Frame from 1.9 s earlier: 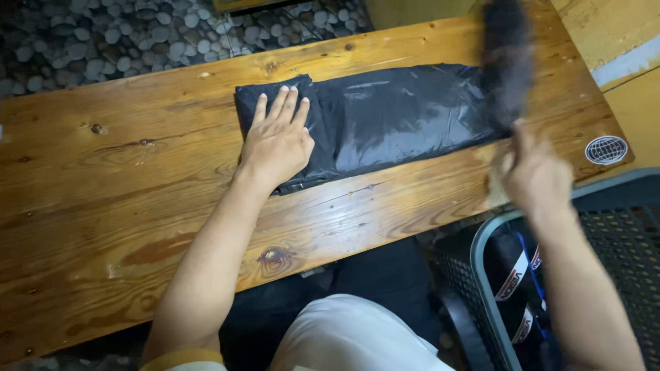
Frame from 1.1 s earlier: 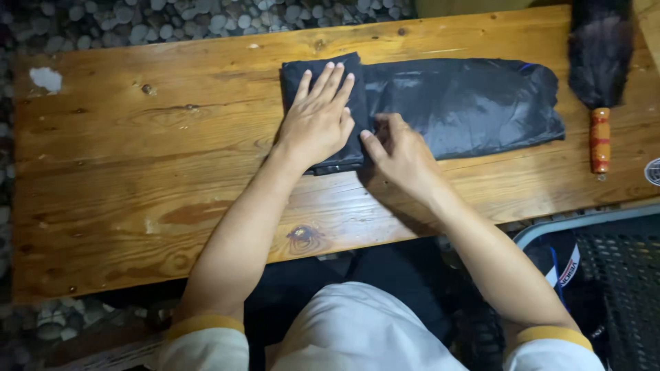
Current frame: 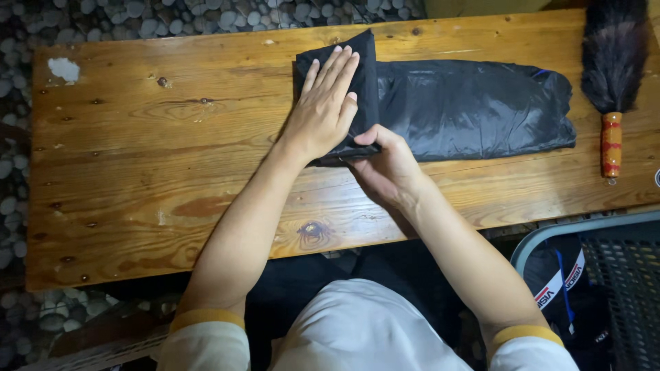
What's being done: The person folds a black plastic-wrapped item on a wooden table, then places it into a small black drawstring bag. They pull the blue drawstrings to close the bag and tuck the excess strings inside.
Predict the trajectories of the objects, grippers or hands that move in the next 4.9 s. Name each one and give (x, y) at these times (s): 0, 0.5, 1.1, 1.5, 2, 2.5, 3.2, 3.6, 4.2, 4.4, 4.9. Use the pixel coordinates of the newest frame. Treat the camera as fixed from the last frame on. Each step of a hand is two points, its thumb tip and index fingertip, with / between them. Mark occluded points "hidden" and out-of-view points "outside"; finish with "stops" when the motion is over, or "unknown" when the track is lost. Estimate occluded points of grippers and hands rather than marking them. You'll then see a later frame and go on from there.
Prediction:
black folded plastic raincoat: (428, 107) (428, 107) (429, 109) (431, 109) (428, 109) (435, 106) (414, 109) (408, 105) (414, 106) stops
left hand: (351, 95)/(356, 55) (341, 87)/(348, 48) (355, 102)/(358, 64) (320, 67)/(297, 42) (322, 78)/(300, 79) (371, 108)/(367, 92) (379, 126)/(379, 94) (378, 127)/(380, 94) (377, 129)/(379, 97) stops
right hand: (358, 141)/(340, 119) (353, 123)/(340, 113) (363, 121)/(374, 93) (361, 131)/(364, 96) (361, 134)/(359, 100) (362, 125)/(361, 104) (459, 72)/(453, 56) (594, 73)/(564, 73) (474, 88)/(487, 52) (471, 92)/(475, 70) (467, 94)/(474, 72)

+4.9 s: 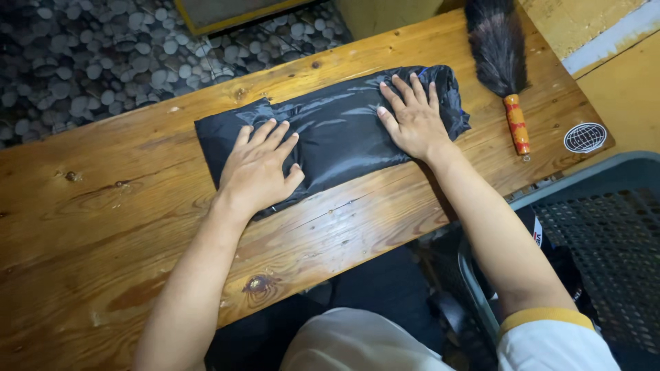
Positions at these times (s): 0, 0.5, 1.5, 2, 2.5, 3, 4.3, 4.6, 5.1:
black folded plastic raincoat: (332, 134) (328, 139) (328, 137) (310, 137) (276, 145) (275, 145) (271, 146) (272, 144) (276, 142)
left hand: (297, 168)/(295, 138) (300, 165)/(296, 135) (297, 167)/(295, 137) (296, 168)/(293, 137) (309, 208)/(276, 157) (272, 199)/(241, 149) (284, 202)/(261, 149) (287, 202)/(266, 152) (287, 202)/(268, 155)
right hand: (379, 111)/(382, 88) (437, 93)/(440, 76) (374, 129)/(388, 134) (375, 148)/(370, 137) (344, 180)/(316, 134) (343, 179)/(311, 132) (280, 149)/(268, 121) (284, 153)/(269, 121) (284, 132)/(295, 98)

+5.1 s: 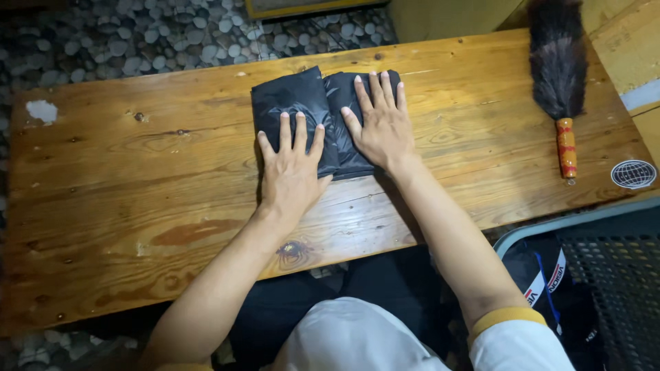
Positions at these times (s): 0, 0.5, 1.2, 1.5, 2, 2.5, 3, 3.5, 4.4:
black folded plastic raincoat: (332, 120) (331, 122) (328, 124) (328, 125) (333, 123) (333, 122) (337, 120) (333, 114) (292, 122)
left hand: (330, 179)/(322, 130) (332, 178)/(323, 128) (329, 178)/(322, 132) (330, 180)/(322, 132) (331, 180)/(321, 131) (332, 181)/(321, 131) (333, 181)/(321, 132) (334, 180)/(322, 131) (282, 126)/(256, 116)
right hand: (341, 111)/(356, 82) (343, 114)/(356, 84) (333, 130)/(329, 108) (345, 123)/(354, 86) (396, 175)/(414, 124) (409, 159)/(406, 126) (412, 152)/(409, 135) (333, 147)/(345, 145) (323, 174)/(305, 132)

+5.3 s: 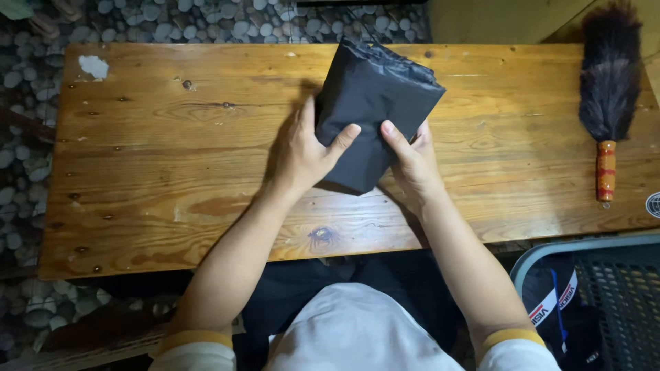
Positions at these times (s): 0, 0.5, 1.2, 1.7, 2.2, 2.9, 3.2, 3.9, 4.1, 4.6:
black folded plastic raincoat: (373, 113) (359, 171) (361, 163) (361, 159) (360, 158) (360, 158) (357, 159) (354, 166) stops
left hand: (355, 130)/(317, 91) (376, 159)/(351, 119) (311, 155)/(314, 123) (317, 138)/(326, 124) (321, 135)/(323, 133) (316, 131)/(322, 130) (313, 130)/(313, 128) (349, 134)/(340, 104) (358, 140)/(332, 104) (348, 136)/(323, 102)
right hand: (384, 120)/(397, 106) (376, 123)/(375, 89) (375, 106)/(381, 118) (378, 106)/(388, 120) (378, 110)/(397, 120) (371, 123)/(388, 117) (365, 120)/(363, 104) (343, 123)/(347, 119) (346, 118)/(349, 121) (345, 123)/(356, 121)

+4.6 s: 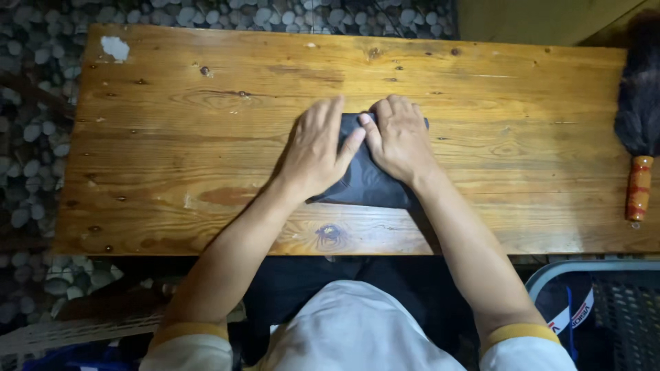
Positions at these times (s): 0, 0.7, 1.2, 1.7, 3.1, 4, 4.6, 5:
black folded plastic raincoat: (364, 163) (373, 109) (371, 116) (375, 133) (377, 151) (380, 132) (366, 108) (379, 130)
left hand: (364, 134)/(341, 97) (346, 90)/(324, 71) (343, 82)/(328, 70) (360, 104)/(349, 88) (391, 146)/(367, 88) (356, 94)/(349, 96) (327, 68)/(321, 69) (357, 103)/(346, 88)
right hand: (362, 120)/(373, 118) (440, 66)/(457, 36) (418, 75)/(423, 91) (383, 98)/(383, 83) (363, 86)/(378, 100) (405, 73)/(397, 69) (431, 59)/(421, 75) (368, 102)/(379, 67)

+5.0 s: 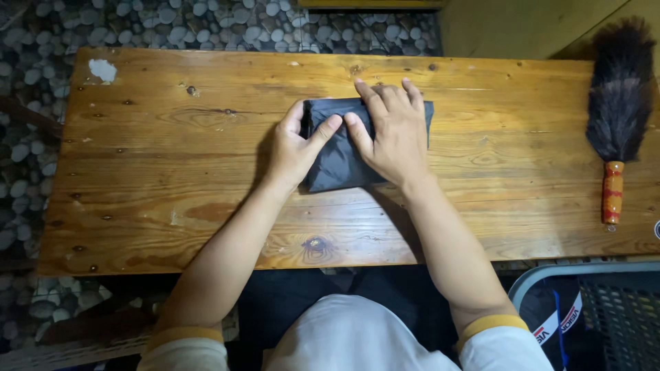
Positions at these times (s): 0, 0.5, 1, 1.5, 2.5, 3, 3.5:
black folded plastic raincoat: (359, 144) (361, 154) (366, 159) (359, 155) (353, 151) (324, 153) (308, 176)
left hand: (337, 119)/(326, 105) (326, 108)/(324, 116) (364, 150)/(336, 100) (330, 112)/(326, 105) (300, 161)/(294, 136) (322, 201)/(292, 155) (291, 166)/(271, 132)
right hand: (347, 118)/(356, 84) (344, 119)/(362, 111) (344, 114)/(363, 114) (343, 120)/(361, 114) (335, 109)/(356, 112) (298, 107)/(326, 109) (286, 170)/(305, 132)

